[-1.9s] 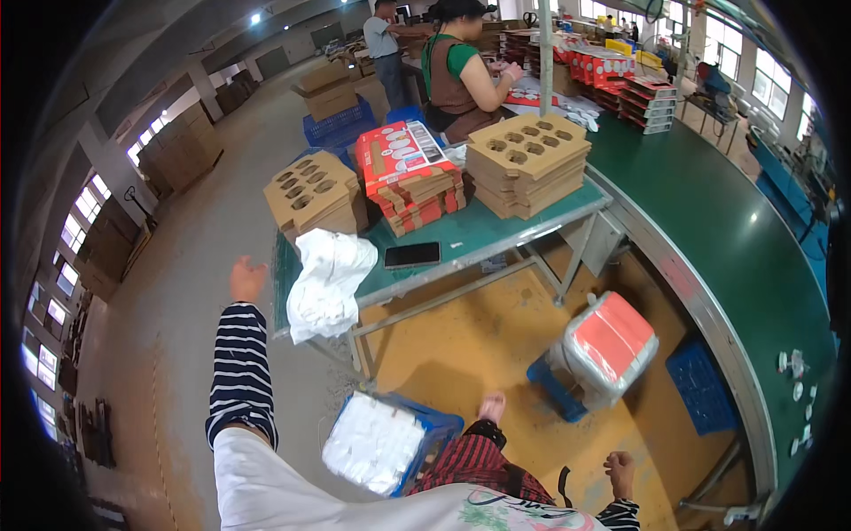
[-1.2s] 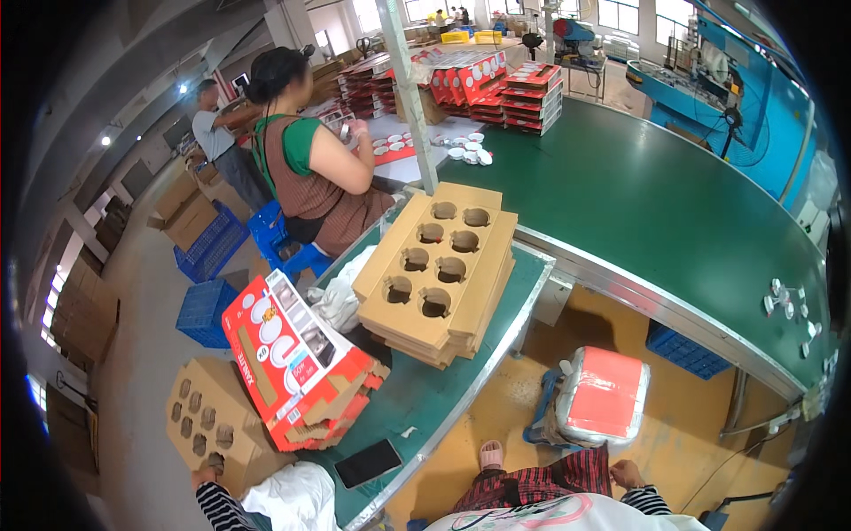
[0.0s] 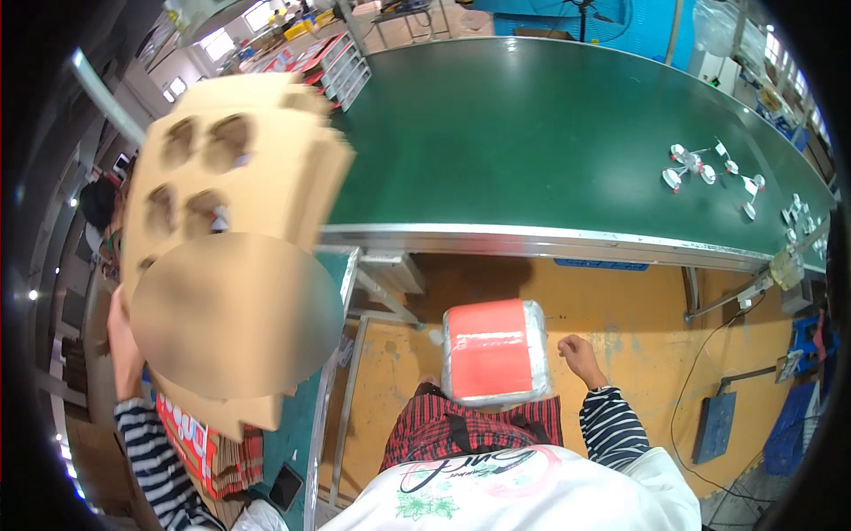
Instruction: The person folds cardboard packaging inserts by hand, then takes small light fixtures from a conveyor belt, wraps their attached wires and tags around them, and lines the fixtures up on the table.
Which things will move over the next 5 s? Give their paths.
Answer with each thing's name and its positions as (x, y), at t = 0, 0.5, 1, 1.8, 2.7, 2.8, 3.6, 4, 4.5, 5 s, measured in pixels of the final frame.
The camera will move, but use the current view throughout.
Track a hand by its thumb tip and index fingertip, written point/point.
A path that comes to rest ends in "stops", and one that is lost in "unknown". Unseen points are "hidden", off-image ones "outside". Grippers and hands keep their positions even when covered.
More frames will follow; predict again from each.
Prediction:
brown cardboard insert with eight holes: (219, 232) (473, 205) (482, 205) (481, 199) (472, 203) (471, 202) (463, 187) (458, 195) (444, 166) (456, 172)
left hand: (156, 317)/(136, 275) (419, 183)/(423, 160) (443, 189)/(445, 171) (443, 191)/(448, 170) (451, 171)/(449, 163) (451, 170)/(448, 163) (457, 190)/(450, 167) (455, 199)/(442, 170) (442, 209)/(452, 181) (459, 206)/(460, 196)
right hand: (558, 343)/(558, 345) (572, 238)/(578, 236) (581, 238)/(592, 236) (502, 163)/(497, 146) (501, 165)/(496, 151) (499, 164)/(495, 149) (478, 190)/(483, 167) (477, 193)/(475, 170) (472, 115)/(474, 116) (490, 158)/(490, 151)

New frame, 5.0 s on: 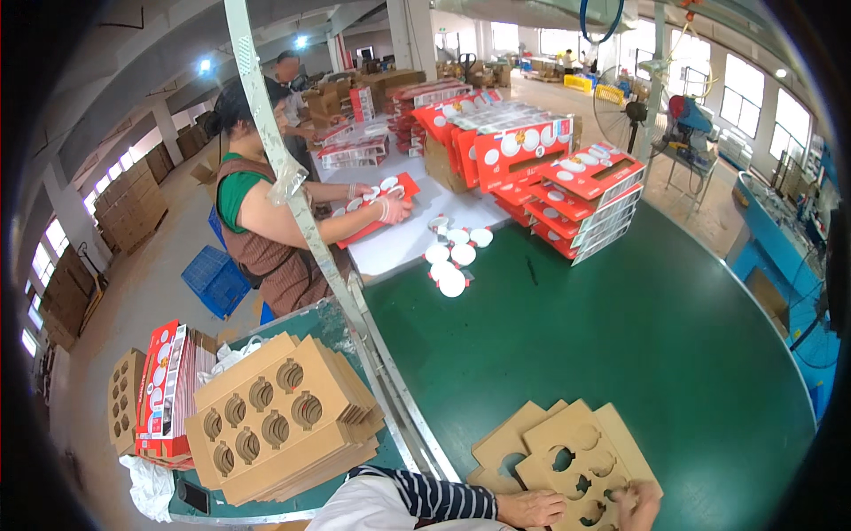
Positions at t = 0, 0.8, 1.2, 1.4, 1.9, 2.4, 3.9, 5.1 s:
brown cardboard insert with eight holes: (585, 478) (580, 473) (585, 477) (590, 474) (578, 499) (568, 487) (559, 470) (263, 416)
left hand: (545, 519)/(556, 511) (579, 503)/(580, 496) (571, 522)/(583, 511) (562, 525)/(575, 519) outside outside (532, 431)/(525, 396) (181, 429)/(177, 410)
right hand: (620, 495)/(630, 483) (598, 501)/(610, 490) (626, 518)/(636, 510) outside/(667, 528) outside (614, 521)/(636, 528) (601, 502)/(627, 487) (477, 476)/(486, 435)

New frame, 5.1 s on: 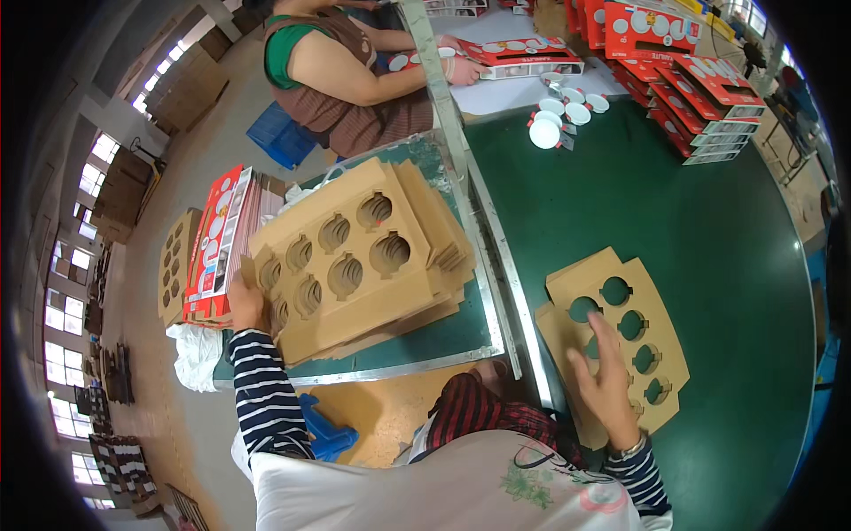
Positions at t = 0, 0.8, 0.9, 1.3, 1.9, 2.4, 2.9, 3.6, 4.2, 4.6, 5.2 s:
brown cardboard insert with eight holes: (332, 259) (357, 234) stops
brown cardboard insert with eight holes: (618, 345) (606, 343) (606, 341) (613, 345) (615, 344) (626, 341) (615, 343) (612, 339) (613, 364) (603, 366) (597, 371)
left hand: (237, 280)/(234, 258) (494, 312)/(507, 288) (550, 372)/(576, 356) (557, 390)/(582, 384) (559, 386)/(584, 377) (588, 371)/(602, 364) (582, 375)/(582, 362) (584, 377)/(592, 362) (561, 416)/(573, 412) (647, 327)/(655, 315) (600, 367)/(631, 327)
right hand: (565, 358)/(587, 311) (574, 426)/(604, 402) (578, 428)/(605, 405) (584, 428)/(608, 407) (580, 427)/(607, 404) (607, 423)/(622, 403) (589, 407)/(599, 413) (617, 383)/(645, 369) (671, 389)/(675, 386) (659, 390)/(666, 396) (657, 355)/(675, 343)

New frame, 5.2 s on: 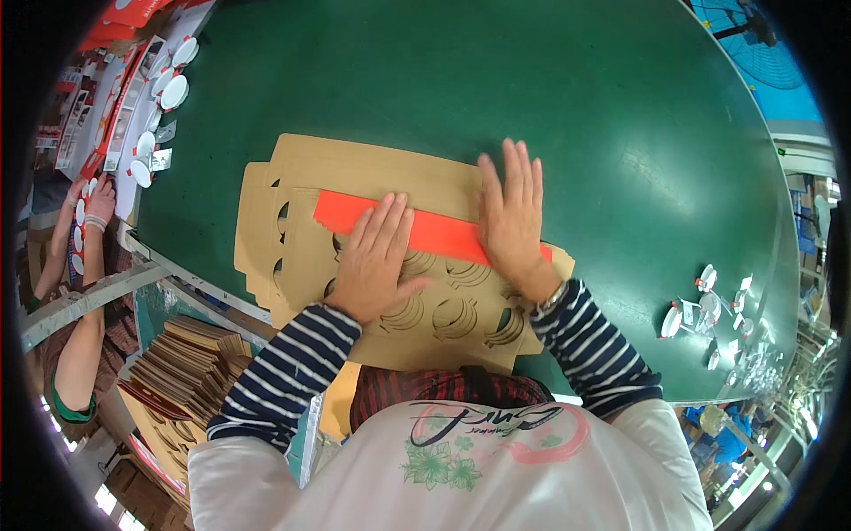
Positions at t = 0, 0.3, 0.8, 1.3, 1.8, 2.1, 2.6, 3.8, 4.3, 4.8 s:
brown cardboard insert with eight holes: (428, 279) (422, 280) (418, 278) (467, 270) (464, 270) (470, 278) (463, 284) (494, 277) (178, 455) (208, 449)
left hand: (424, 275)/(408, 209) (427, 282)/(402, 210) (315, 239)/(291, 200) (376, 225)/(364, 200) (463, 261)/(397, 197) (374, 233)/(359, 194) (338, 264)/(337, 247) (407, 291)/(418, 265) outside (232, 514)/(213, 512)
right hand: (477, 192)/(486, 159) (458, 216)/(455, 188) (492, 228)/(496, 206) (496, 210)/(515, 207) (490, 199)/(509, 189) (510, 213)/(520, 197) (590, 275)/(582, 257) (558, 255)/(593, 225) (552, 307)/(521, 266) (460, 321)/(453, 275)

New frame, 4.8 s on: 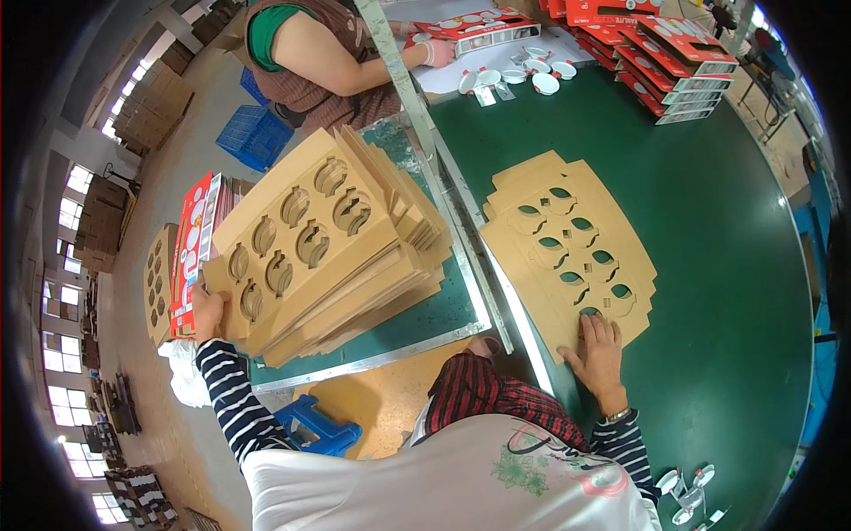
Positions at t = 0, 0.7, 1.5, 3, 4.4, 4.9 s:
brown cardboard insert with eight holes: (293, 242) (333, 200) (357, 181) stops
brown cardboard insert with eight holes: (574, 252) (574, 252) (590, 328) (616, 313) (593, 327) (597, 323)
left hand: (223, 288)/(211, 268) (346, 266)/(336, 210) (560, 250)/(553, 229) (594, 233)/(609, 199) (602, 308)/(622, 295) (558, 287)/(573, 247)
right hand: (561, 352)/(585, 317) (557, 351)/(589, 326) (603, 395)/(630, 400) (651, 342)/(665, 332) (612, 319)/(634, 310) (633, 322)/(639, 304)

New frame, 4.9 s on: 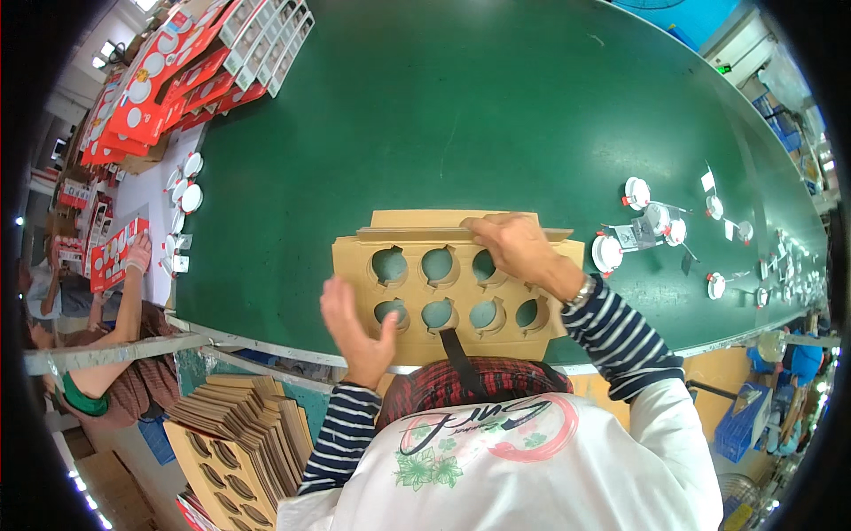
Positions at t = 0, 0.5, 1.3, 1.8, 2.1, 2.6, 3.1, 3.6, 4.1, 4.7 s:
brown cardboard insert with eight holes: (459, 289) (456, 246) (439, 231) (442, 262) (442, 259) (432, 255) (446, 266) (432, 271) (432, 285) (443, 285)
left hand: (396, 310)/(361, 276) (360, 285)/(361, 277) (325, 274)/(328, 266) (438, 326)/(432, 314) (436, 302)/(431, 281) (464, 322)/(467, 301) (488, 302)/(500, 284) (513, 241)/(526, 217) (485, 265)/(499, 226) (339, 306)/(336, 295)
right hand: (485, 240)/(472, 222) (464, 313)/(452, 265) (482, 279)/(469, 262) (465, 324)/(471, 312) (453, 285)/(455, 263) (484, 262)/(494, 233) (545, 250)/(555, 246) (503, 275)/(524, 239) (462, 297)/(495, 244) (556, 277)/(552, 254)

